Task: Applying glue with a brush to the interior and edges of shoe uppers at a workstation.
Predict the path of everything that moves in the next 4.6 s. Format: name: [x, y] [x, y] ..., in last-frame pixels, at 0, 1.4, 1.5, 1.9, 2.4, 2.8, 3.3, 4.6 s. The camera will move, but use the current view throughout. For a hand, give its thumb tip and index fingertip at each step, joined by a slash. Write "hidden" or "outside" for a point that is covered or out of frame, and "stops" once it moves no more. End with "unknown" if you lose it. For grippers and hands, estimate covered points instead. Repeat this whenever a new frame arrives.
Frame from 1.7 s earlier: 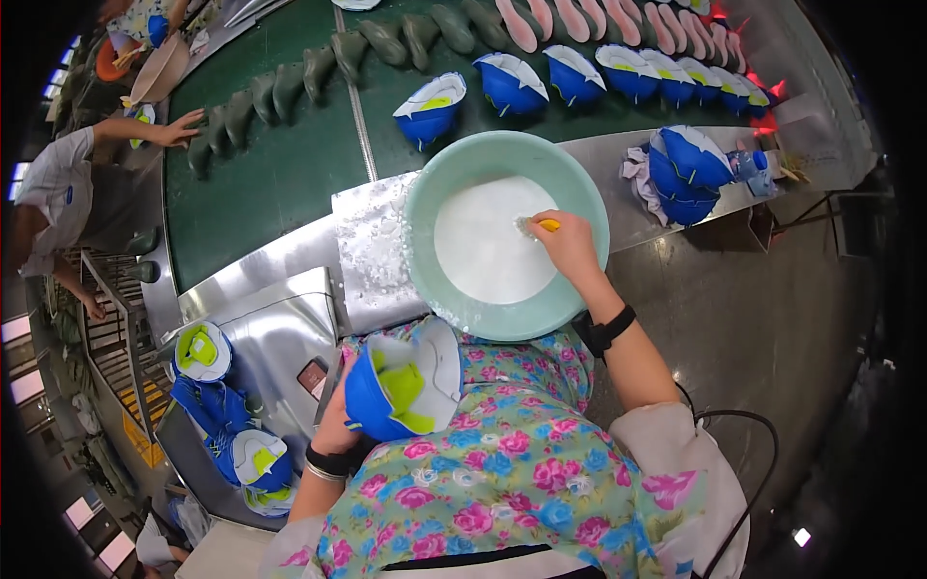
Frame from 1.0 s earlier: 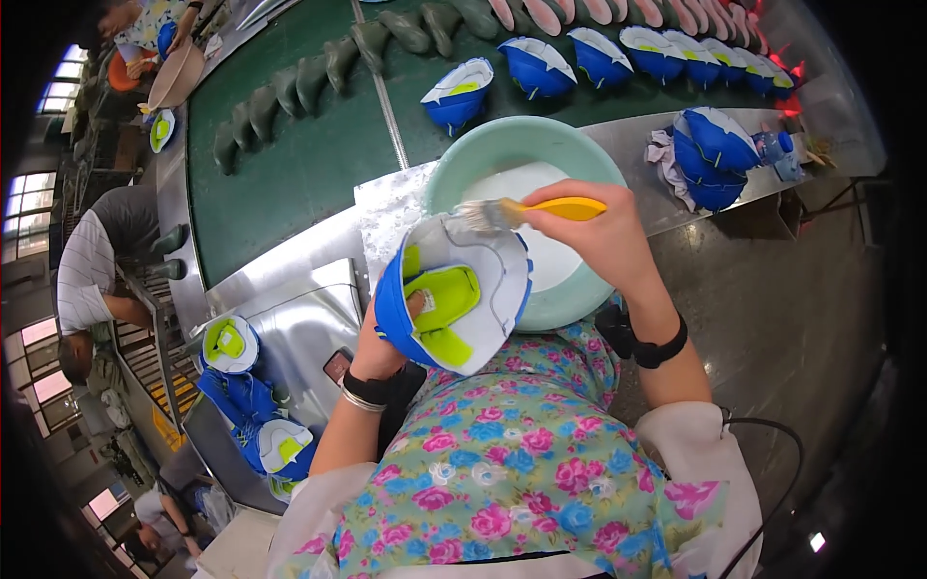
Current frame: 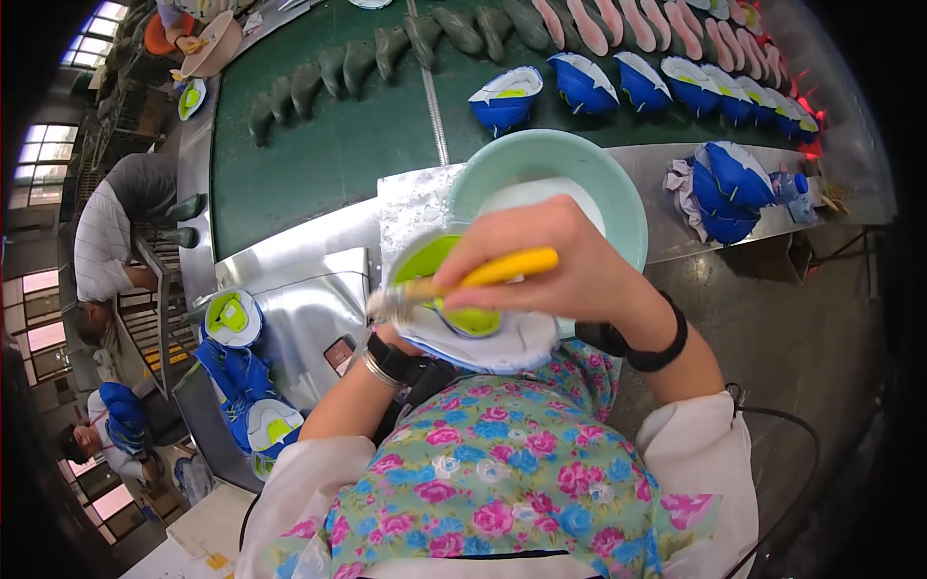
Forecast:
yellow-handled glue brush: [463, 279] [562, 185] [551, 189] [504, 220] [582, 229] [591, 227] [561, 229] [514, 211]
blue shoe upper with lime lining: [471, 304] [484, 94] stops
blue shoe upper with lime lining: [232, 317] [264, 293] [277, 249] [433, 172] [473, 319] [462, 338] [488, 295] [501, 291]
left hand: [443, 274]/[468, 260] [244, 304]/[235, 302] [250, 270]/[241, 266] [425, 252]/[382, 193] [446, 346]/[440, 291] [423, 339]/[425, 309] [457, 298]/[461, 276] [478, 275]/[499, 268]
right hand: [478, 293]/[472, 269] [556, 138]/[559, 166] [540, 145]/[537, 168] [455, 191]/[461, 185] [552, 231]/[554, 234] [585, 228]/[590, 227] [576, 233]/[570, 213] [513, 244]/[507, 227]

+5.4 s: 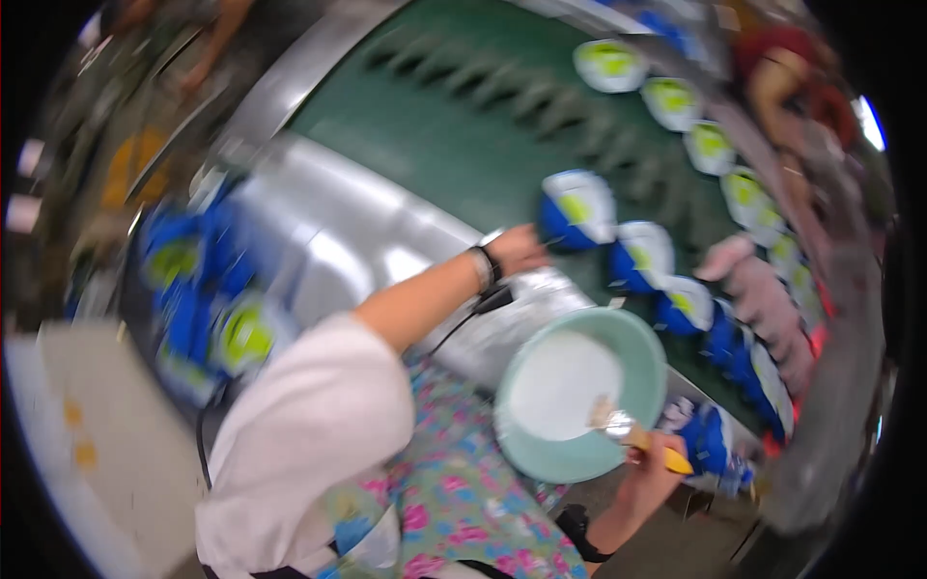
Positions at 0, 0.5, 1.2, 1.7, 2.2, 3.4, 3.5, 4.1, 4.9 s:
yellow-handled glue brush: [637, 437] [618, 427] [546, 450] [518, 480] [597, 413] [600, 473] [607, 467] [633, 406] [636, 433]
blue shoe upper with lime lining: [577, 210] [601, 215] stops
blue shoe upper with lime lining: [249, 336] [265, 333] [543, 386] [509, 437] [470, 456] [563, 388] [560, 384] [529, 406] [599, 213]
left hand: [546, 254]/[552, 234] [259, 299]/[265, 280] [455, 375]/[482, 307] [439, 415]/[444, 354] [417, 444]/[443, 410] [518, 389]/[540, 342] [517, 385]/[537, 341] [518, 390]/[530, 383] [384, 266]/[391, 234]
right hand: [658, 441]/[654, 446] [656, 402]/[630, 422] [511, 438]/[517, 416] [484, 488]/[479, 459] [594, 407]/[596, 408] [593, 473]/[591, 474] [605, 467]/[603, 468] [626, 410]/[629, 406] [670, 418]/[652, 430]

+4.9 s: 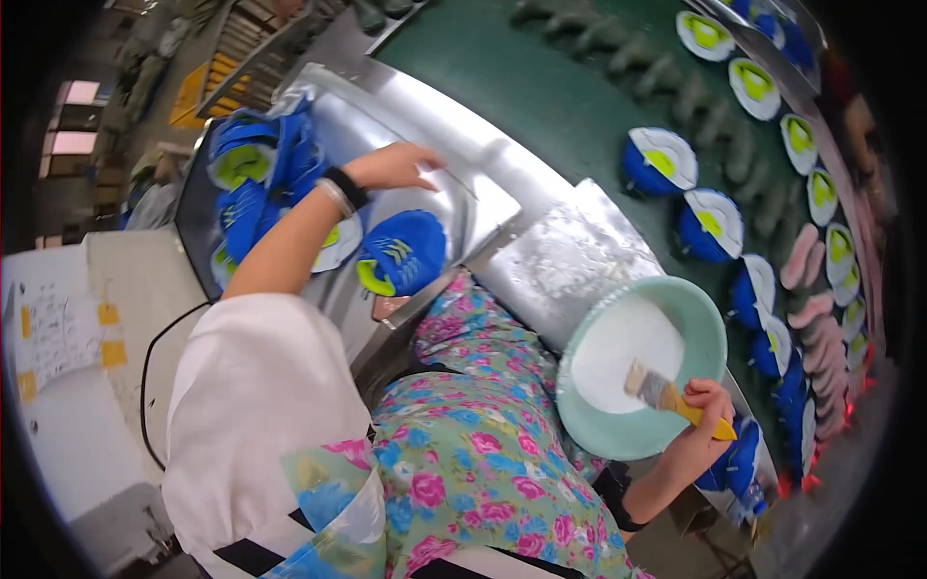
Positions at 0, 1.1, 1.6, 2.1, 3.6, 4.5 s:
yellow-handled glue brush: [678, 401] [601, 408] [550, 434] [638, 369] [678, 423] [664, 380]
blue shoe upper with lime lining: [401, 252] [562, 306] [512, 360] [468, 384] [558, 306] [603, 148]
left hand: [437, 198]/[446, 167] [539, 341]/[568, 271] [478, 372]/[514, 305] [441, 409]/[485, 369] [538, 294]/[556, 288] [576, 174]/[587, 152]
right hand: [714, 391]/[694, 402] [551, 397]/[572, 368] [527, 433]/[533, 404] [636, 366]/[638, 367] [669, 418]/[675, 416] [681, 376]/[679, 381]

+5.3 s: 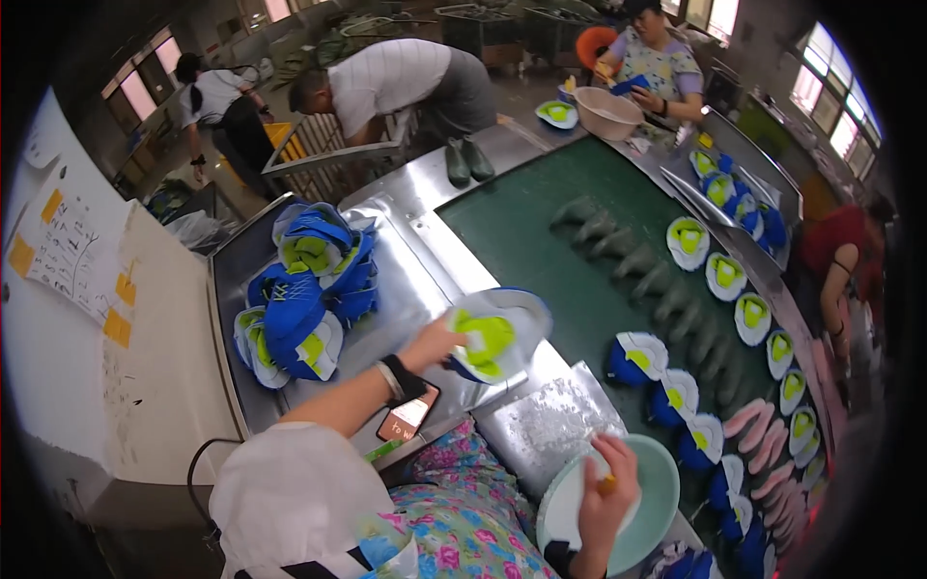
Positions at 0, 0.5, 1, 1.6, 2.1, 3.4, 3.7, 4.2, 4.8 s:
yellow-handled glue brush: [603, 476] [567, 526] [609, 515] [639, 516] [601, 553] [644, 512] [658, 516] hidden hidden
blue shoe upper with lime lining: [497, 334] [567, 449] [491, 509] [549, 491] [569, 458] [622, 345] [638, 357] stops
blue shoe upper with lime lining: hidden hidden hidden hidden hidden hidden [321, 240] [331, 255] [339, 222]
left hand: [467, 338]/[467, 322] [530, 470]/[562, 418] [471, 503]/[505, 482] [544, 488]/[568, 456] [561, 473]/[587, 439] [592, 365]/[597, 357] [420, 300]/[416, 259] [318, 251]/[352, 221] [346, 182]/[356, 172]
right hand: [586, 462]/[599, 446] [538, 516]/[556, 484] [611, 508]/[610, 512] [634, 523]/[642, 515] [609, 548]/[605, 552] [664, 509]/[655, 513] [701, 481]/[672, 497] [683, 441]/[656, 461] [670, 458]/[649, 469]

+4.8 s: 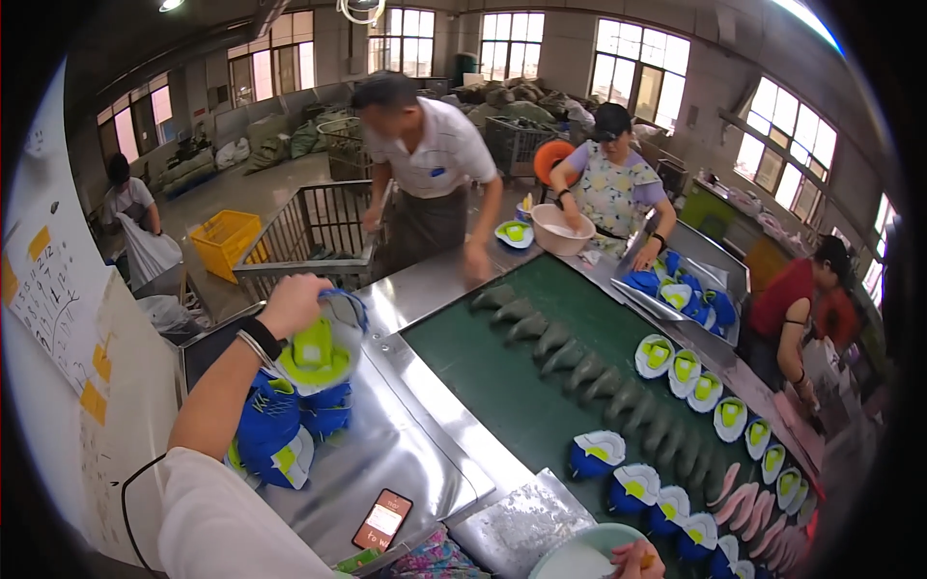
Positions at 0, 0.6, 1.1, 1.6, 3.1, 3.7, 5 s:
yellow-handled glue brush: hidden [522, 541] [444, 511] outside outside outside [622, 572]
blue shoe upper with lime lining: [319, 347] [416, 474] [422, 469] [500, 557] [503, 551] [505, 530] [593, 449]
blue shoe upper with lime lining: hidden [393, 461] [412, 459] [434, 456] [434, 456] [434, 456] [424, 452]
blue shoe upper with lime lining: hidden [377, 457] [392, 455] [407, 453] stops
left hand: [326, 309]/[335, 299] [439, 444]/[442, 430] [414, 432]/[416, 423] [490, 563]/[528, 517] [528, 563]/[541, 548] [528, 541]/[536, 536] [425, 440]/[414, 425]
right hand: [636, 539]/[618, 551] [512, 531]/[521, 531] [421, 507]/[420, 497] outside outside outside [636, 551]/[618, 563]

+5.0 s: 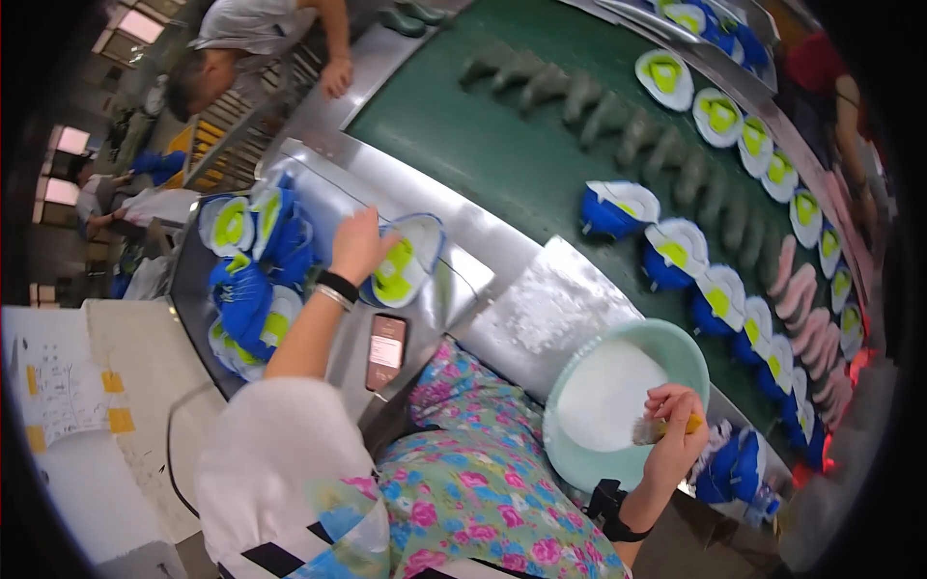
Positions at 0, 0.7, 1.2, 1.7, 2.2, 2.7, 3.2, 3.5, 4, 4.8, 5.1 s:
yellow-handled glue brush: [666, 427] [592, 447] [655, 427] [663, 443] [659, 470] [666, 475] [670, 443] [671, 480] [665, 444] [578, 452] [561, 488]
blue shoe upper with lime lining: [401, 261] [580, 368] [499, 489] [570, 434] [602, 437] [615, 422] [576, 461] [601, 314] [627, 234] stops
blue shoe upper with lime lining: [392, 264] [392, 264] [392, 264] [392, 264] [392, 264] [392, 264] [392, 264] [392, 264] [392, 264] [579, 333] [517, 382]
left hand: [407, 242]/[390, 228] [509, 388]/[562, 314] [482, 478]/[513, 443] [525, 416]/[543, 384] [563, 418]/[583, 384] [571, 400]/[589, 364] [574, 425]/[584, 422] [551, 304]/[566, 288] [507, 231]/[511, 202] [518, 371]/[539, 319] [498, 428]/[518, 366]
right hand: [687, 396]/[663, 409] [545, 435]/[555, 409] [659, 420]/[654, 420] [660, 443]/[664, 439] [661, 467]/[657, 467] [670, 471]/[668, 475] [663, 452]/[666, 446] [682, 470]/[676, 475] [683, 437]/[673, 443] [548, 440]/[567, 408] [547, 480]/[549, 459]

